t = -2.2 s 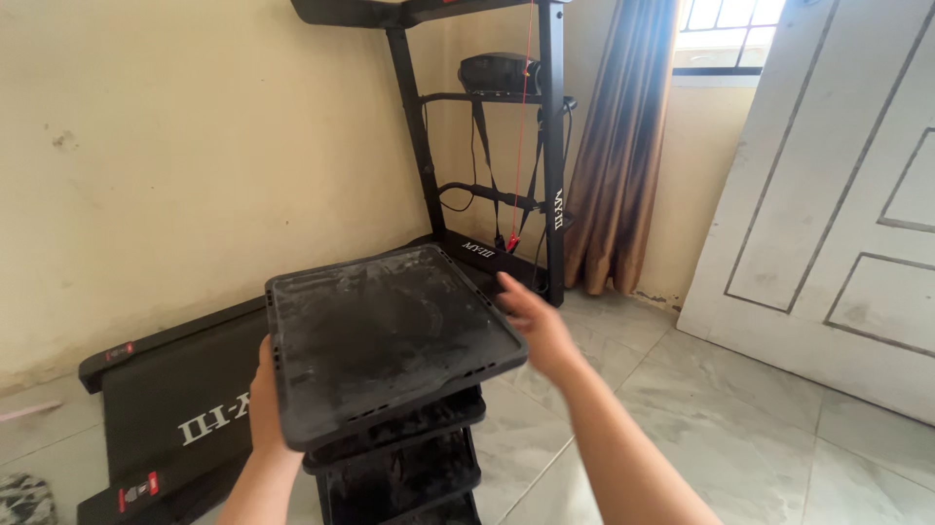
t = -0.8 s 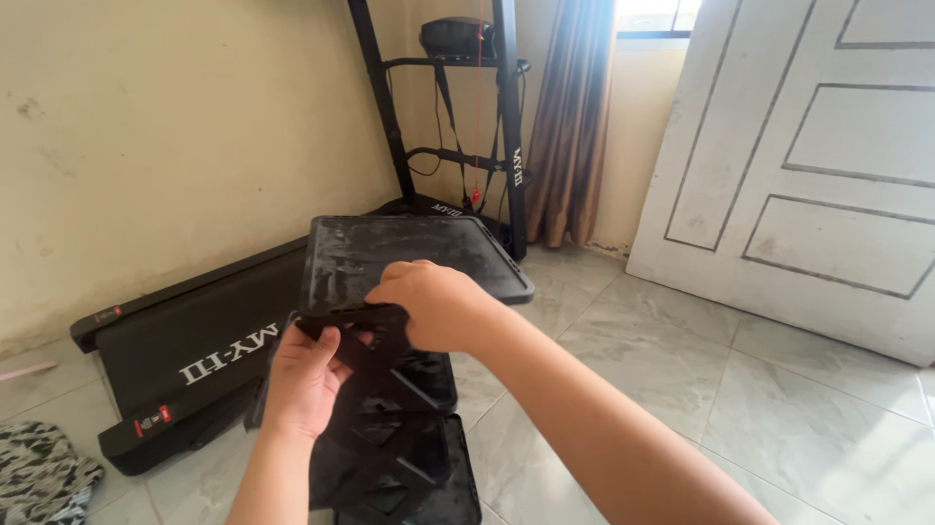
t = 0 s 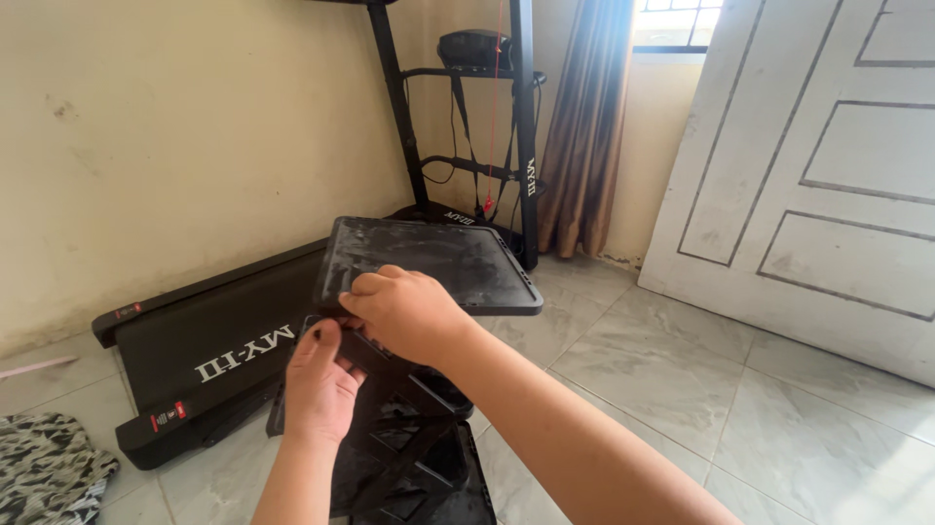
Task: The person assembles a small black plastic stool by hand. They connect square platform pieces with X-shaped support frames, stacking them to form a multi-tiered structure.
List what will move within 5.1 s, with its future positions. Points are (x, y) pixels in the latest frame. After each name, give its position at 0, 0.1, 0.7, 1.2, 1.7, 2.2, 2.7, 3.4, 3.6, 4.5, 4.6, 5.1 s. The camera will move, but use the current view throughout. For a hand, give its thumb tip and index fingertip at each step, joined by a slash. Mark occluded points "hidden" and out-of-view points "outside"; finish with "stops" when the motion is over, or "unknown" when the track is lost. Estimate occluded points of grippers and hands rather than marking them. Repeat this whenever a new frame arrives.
black plastic tiered stool: (402, 372) (397, 371) (395, 371) (399, 375) (404, 361) (383, 357) (372, 350) (372, 342) (369, 344) stops
left hand: (326, 323)/(338, 320) (338, 325)/(348, 319) (344, 329)/(345, 330) (340, 328)/(340, 324) (431, 342)/(406, 327) (454, 345)/(410, 320) (419, 316)/(389, 326) (417, 308)/(383, 315) (417, 313)/(381, 318) (413, 318)/(375, 321) (412, 318)/(375, 320) (413, 329)/(372, 329)
right hand: (371, 329)/(343, 299) (360, 321)/(336, 289) (352, 325)/(324, 314) (348, 342)/(328, 329) (448, 328)/(431, 287) (452, 318)/(433, 303) (448, 317)/(429, 297) (451, 309)/(427, 293) (452, 303)/(428, 289) (452, 312)/(425, 296) (449, 313)/(425, 298) (444, 318)/(427, 302)

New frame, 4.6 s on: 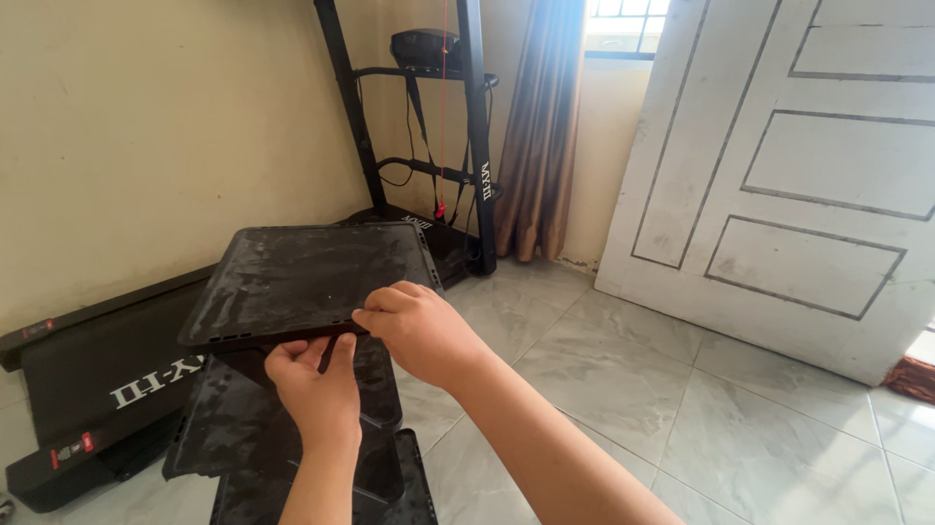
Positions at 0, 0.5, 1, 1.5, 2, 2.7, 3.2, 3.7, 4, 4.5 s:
black plastic tiered stool: (295, 367) (294, 373) (340, 387) (302, 350) (295, 356) (262, 381) (238, 386) (256, 387) (257, 389) (249, 397)
left hand: (348, 336)/(307, 339) (347, 348)/(302, 349) (322, 378)/(234, 371) (242, 346)/(221, 327) (309, 353)/(295, 312) (152, 344)/(158, 331) (230, 349)/(233, 310) (163, 349)/(185, 323) (101, 369)/(118, 334) (94, 389)/(114, 346)
right hand: (384, 332)/(357, 316) (379, 337)/(360, 320) (407, 341)/(424, 304) (307, 336)/(313, 283) (379, 293)/(359, 266) (363, 307)/(340, 281) (289, 328)/(275, 307) (342, 315)/(310, 273) (335, 306)/(315, 262) (316, 298)/(309, 274)

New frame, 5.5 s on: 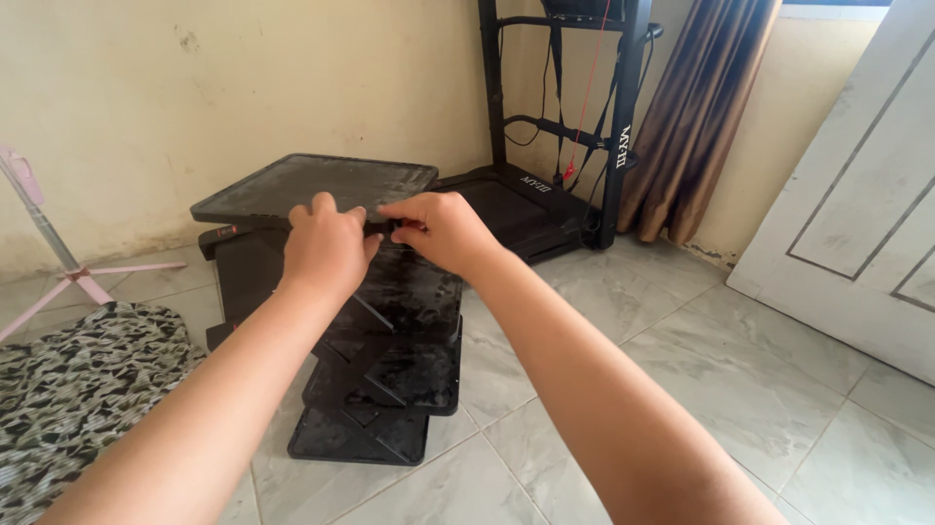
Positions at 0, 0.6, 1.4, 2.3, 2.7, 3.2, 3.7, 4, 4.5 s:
black plastic tiered stool: (365, 299) (389, 300) (383, 305) (376, 304) (370, 308) (368, 312) (367, 301) stops
left hand: (378, 244)/(360, 217) (281, 234)/(303, 206) (346, 240)/(360, 222) (366, 252)/(360, 228) (279, 238)/(294, 209) (313, 278)/(308, 220) (293, 278)/(309, 214) (292, 290)/(305, 222) (335, 292)/(311, 236)
right hand: (398, 240)/(383, 208) (433, 243)/(431, 203) (470, 238)/(471, 231) (473, 263)/(443, 217) (463, 245)/(455, 217) (444, 247)/(448, 235) (431, 268)/(416, 217) (450, 276)/(449, 216) (449, 288)/(461, 211)

